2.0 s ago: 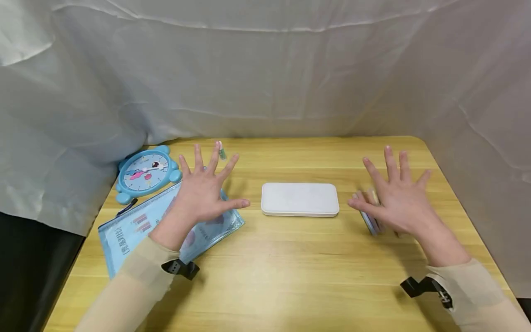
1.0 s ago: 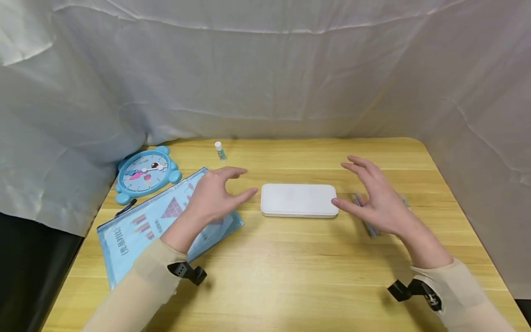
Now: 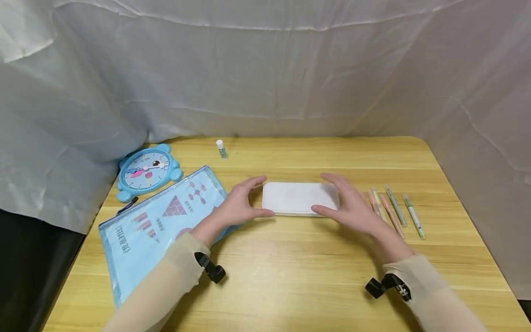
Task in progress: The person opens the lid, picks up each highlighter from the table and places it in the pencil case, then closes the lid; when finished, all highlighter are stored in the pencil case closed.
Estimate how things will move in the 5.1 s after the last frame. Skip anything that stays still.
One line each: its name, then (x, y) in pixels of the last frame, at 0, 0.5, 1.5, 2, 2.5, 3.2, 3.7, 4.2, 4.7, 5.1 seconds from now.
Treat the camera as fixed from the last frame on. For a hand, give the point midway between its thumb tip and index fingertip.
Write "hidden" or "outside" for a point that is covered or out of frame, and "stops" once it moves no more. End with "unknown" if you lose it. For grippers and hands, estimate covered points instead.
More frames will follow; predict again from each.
white pencil case: (300, 198) (299, 198) (298, 197) (298, 196) (300, 197) (301, 190) stops
right hand: (319, 191) (310, 197) (307, 199) (308, 194) (315, 182) (326, 162) stops

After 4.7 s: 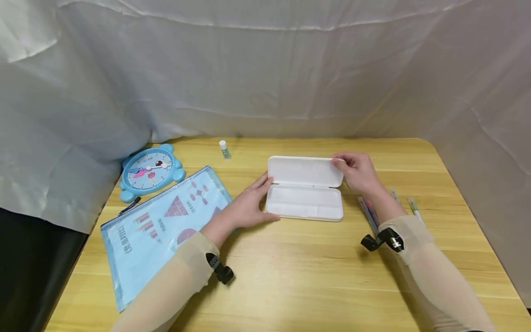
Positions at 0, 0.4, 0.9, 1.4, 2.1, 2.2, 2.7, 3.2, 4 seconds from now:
right hand: (332, 160) (332, 160) (332, 159) (348, 160) (373, 187) (375, 193) (376, 218) (375, 225) (372, 230)

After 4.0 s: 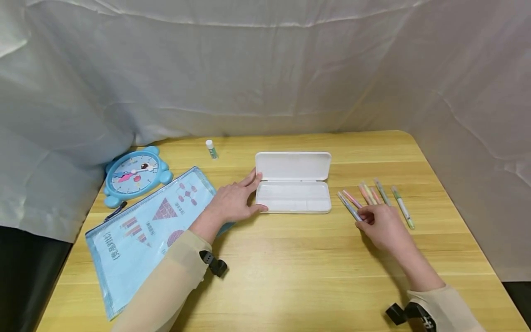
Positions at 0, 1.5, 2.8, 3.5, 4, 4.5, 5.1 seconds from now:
blue highlighter: (352, 209) (312, 183) (287, 194) stops
right hand: (358, 219) (323, 186) (296, 193) (304, 188) (325, 188) (346, 190) (365, 201)

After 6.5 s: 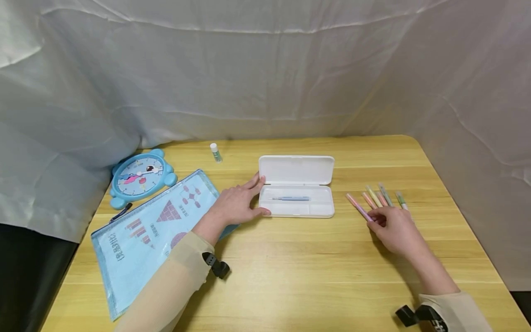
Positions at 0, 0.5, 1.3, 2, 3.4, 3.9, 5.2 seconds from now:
purple highlighter with pink cap: (362, 210) (359, 195) (323, 183) (293, 187) (291, 196) stops
right hand: (369, 219) (368, 206) (331, 188) (302, 189) (314, 187) (345, 187) (384, 223)

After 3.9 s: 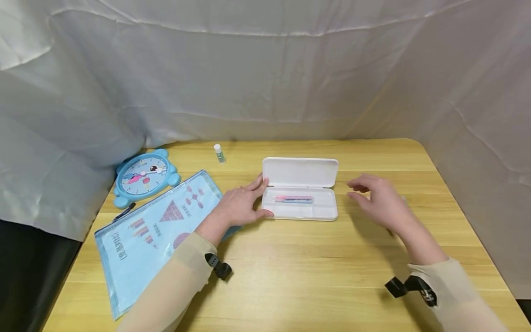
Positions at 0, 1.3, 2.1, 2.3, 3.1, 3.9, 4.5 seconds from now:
orange highlighter: hidden (379, 212) (374, 212) (373, 206) (340, 187) (299, 190) (293, 193)
right hand: (349, 190) (387, 227) (386, 224) (385, 218) (352, 193) (310, 192) (303, 194)

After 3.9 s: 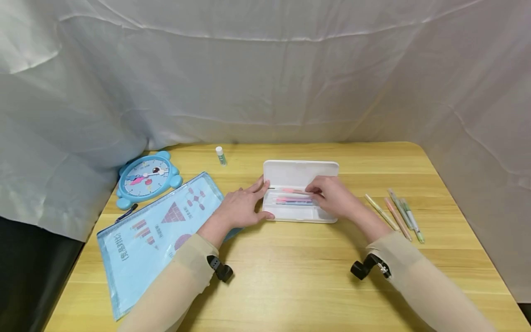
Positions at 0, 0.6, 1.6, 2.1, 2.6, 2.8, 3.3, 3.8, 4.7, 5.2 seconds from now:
yellow highlighter: (382, 212) (382, 212) (382, 212) (382, 212) (382, 213) (379, 213) (374, 207) (355, 187) (302, 188) (293, 192)
right hand: (310, 194) (304, 196) (353, 198) (387, 217) (392, 228) (391, 228) (389, 218) (369, 195) (318, 191) (308, 193)

